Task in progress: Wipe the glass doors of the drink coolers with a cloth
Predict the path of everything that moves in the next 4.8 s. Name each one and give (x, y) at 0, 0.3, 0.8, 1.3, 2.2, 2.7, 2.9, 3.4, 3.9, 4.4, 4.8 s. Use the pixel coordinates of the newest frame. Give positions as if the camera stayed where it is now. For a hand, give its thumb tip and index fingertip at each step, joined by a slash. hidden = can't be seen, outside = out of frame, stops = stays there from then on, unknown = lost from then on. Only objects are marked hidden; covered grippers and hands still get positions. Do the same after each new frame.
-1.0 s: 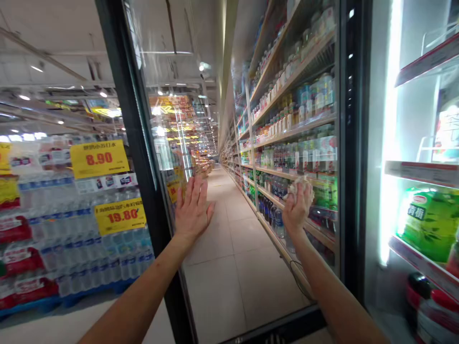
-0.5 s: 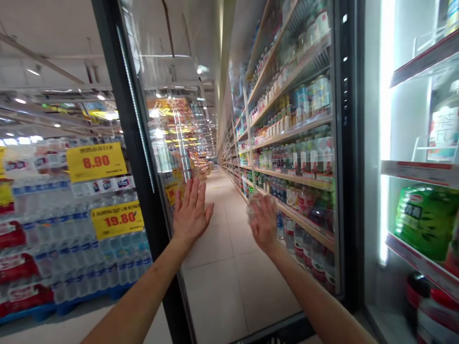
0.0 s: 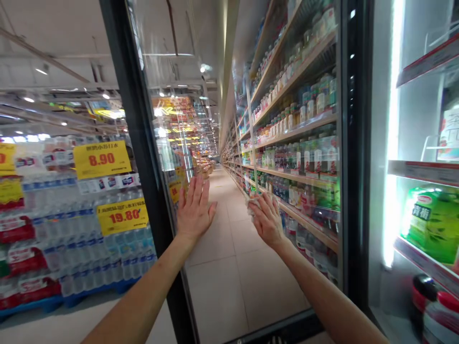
crumpled whitish cloth: (259, 203) (301, 185) (319, 182) (308, 176) (267, 200) (231, 220) (255, 200) (251, 208) (279, 215) (291, 217) (325, 213)
right hand: (262, 211)/(255, 199) (289, 196)/(300, 181) (313, 183)/(321, 172) (300, 182)/(307, 169) (263, 212)/(261, 197) (233, 231)/(225, 219) (247, 215)/(248, 199) (245, 223)/(244, 207) (271, 225)/(275, 210) (284, 226)/(289, 211) (319, 216)/(327, 205)

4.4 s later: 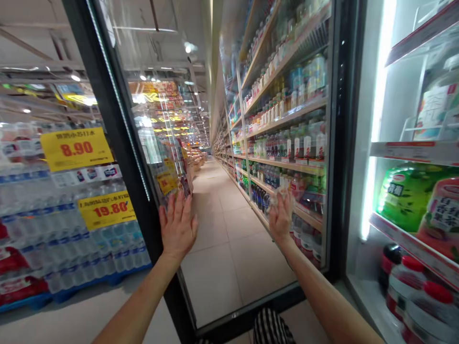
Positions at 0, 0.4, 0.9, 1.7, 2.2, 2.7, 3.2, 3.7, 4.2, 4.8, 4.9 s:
crumpled whitish cloth: (280, 200) (312, 195) (314, 180) (290, 163) (275, 156) (248, 149) (233, 146) (224, 138) (276, 121) (238, 140) (232, 152)
right hand: (274, 209)/(278, 194) (306, 198)/(314, 187) (307, 182)/(315, 170) (285, 172)/(287, 157) (271, 165)/(267, 151) (249, 162)/(240, 150) (230, 160)/(222, 147) (228, 147)/(218, 131) (269, 128)/(271, 112) (237, 153)/(232, 138) (233, 163)/(225, 150)

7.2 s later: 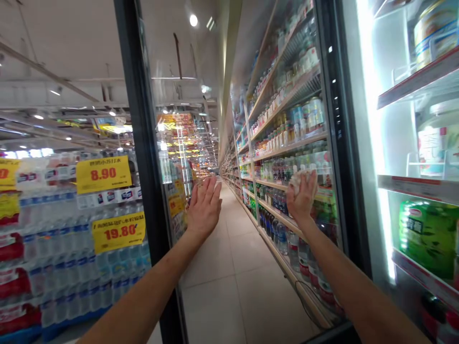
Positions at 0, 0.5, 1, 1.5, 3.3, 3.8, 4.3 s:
crumpled whitish cloth: (300, 182) (290, 176) (288, 183) (280, 190) (287, 195) (282, 196) hidden
right hand: (289, 187)/(299, 173) (285, 182)/(289, 166) (282, 191)/(284, 176) (274, 198)/(279, 180) (278, 199)/(283, 185) (275, 201)/(279, 186) unknown

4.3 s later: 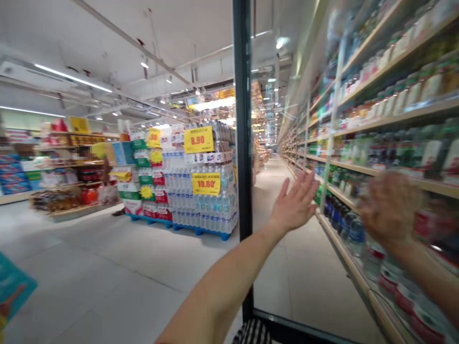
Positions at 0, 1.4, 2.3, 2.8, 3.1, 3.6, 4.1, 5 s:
crumpled whitish cloth: hidden (355, 201) (359, 216) (340, 228) (447, 237) (424, 235) (453, 231) (402, 218)
left hand: (314, 206)/(318, 184) (317, 204)/(324, 182) (314, 209)/(324, 188) (308, 224)/(317, 204) stops

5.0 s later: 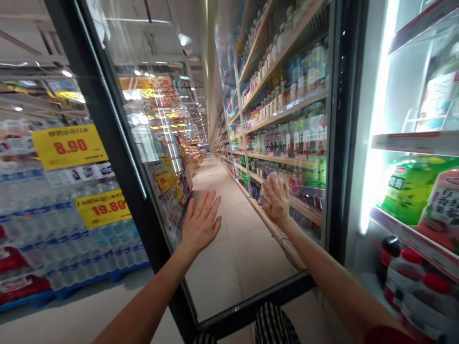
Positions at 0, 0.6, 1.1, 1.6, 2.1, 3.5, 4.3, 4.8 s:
crumpled whitish cloth: (273, 188) (301, 172) (300, 164) (297, 155) (295, 141) (221, 118) (170, 124) (193, 154)
left hand: (219, 217)/(221, 197) (219, 217)/(221, 197) (219, 217)/(221, 197) (206, 179)/(202, 155) (204, 178)/(200, 154) (185, 170)/(176, 143) (126, 161)/(97, 124) (161, 187)/(147, 157)
right hand: (263, 199)/(263, 183) (287, 176)/(300, 162) (288, 168)/(298, 152) (288, 159)/(298, 143) (282, 147)/(296, 128) (219, 132)/(218, 112) (164, 146)/(156, 123) (185, 176)/(180, 157)

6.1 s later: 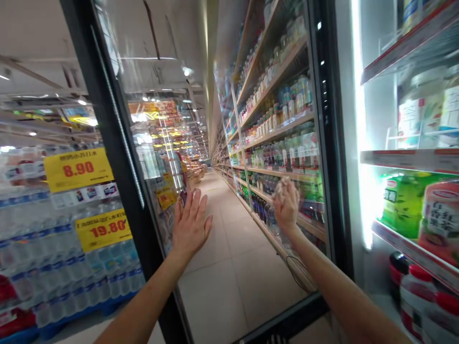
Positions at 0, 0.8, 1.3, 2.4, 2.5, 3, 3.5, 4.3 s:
crumpled whitish cloth: (283, 190) (259, 197) (266, 196) (262, 171) (284, 160) (259, 161) (273, 169) (295, 207)
left hand: (210, 217)/(207, 196) (225, 216)/(224, 196) (231, 215)/(231, 195) (227, 190)/(224, 168) unknown
right hand: (273, 201)/(275, 187) (254, 204)/(254, 189) (264, 203)/(265, 188) (261, 178)/(258, 163) (278, 167)/(279, 152) (254, 171)/(250, 156) (271, 175)/(273, 160) (284, 214)/(292, 200)

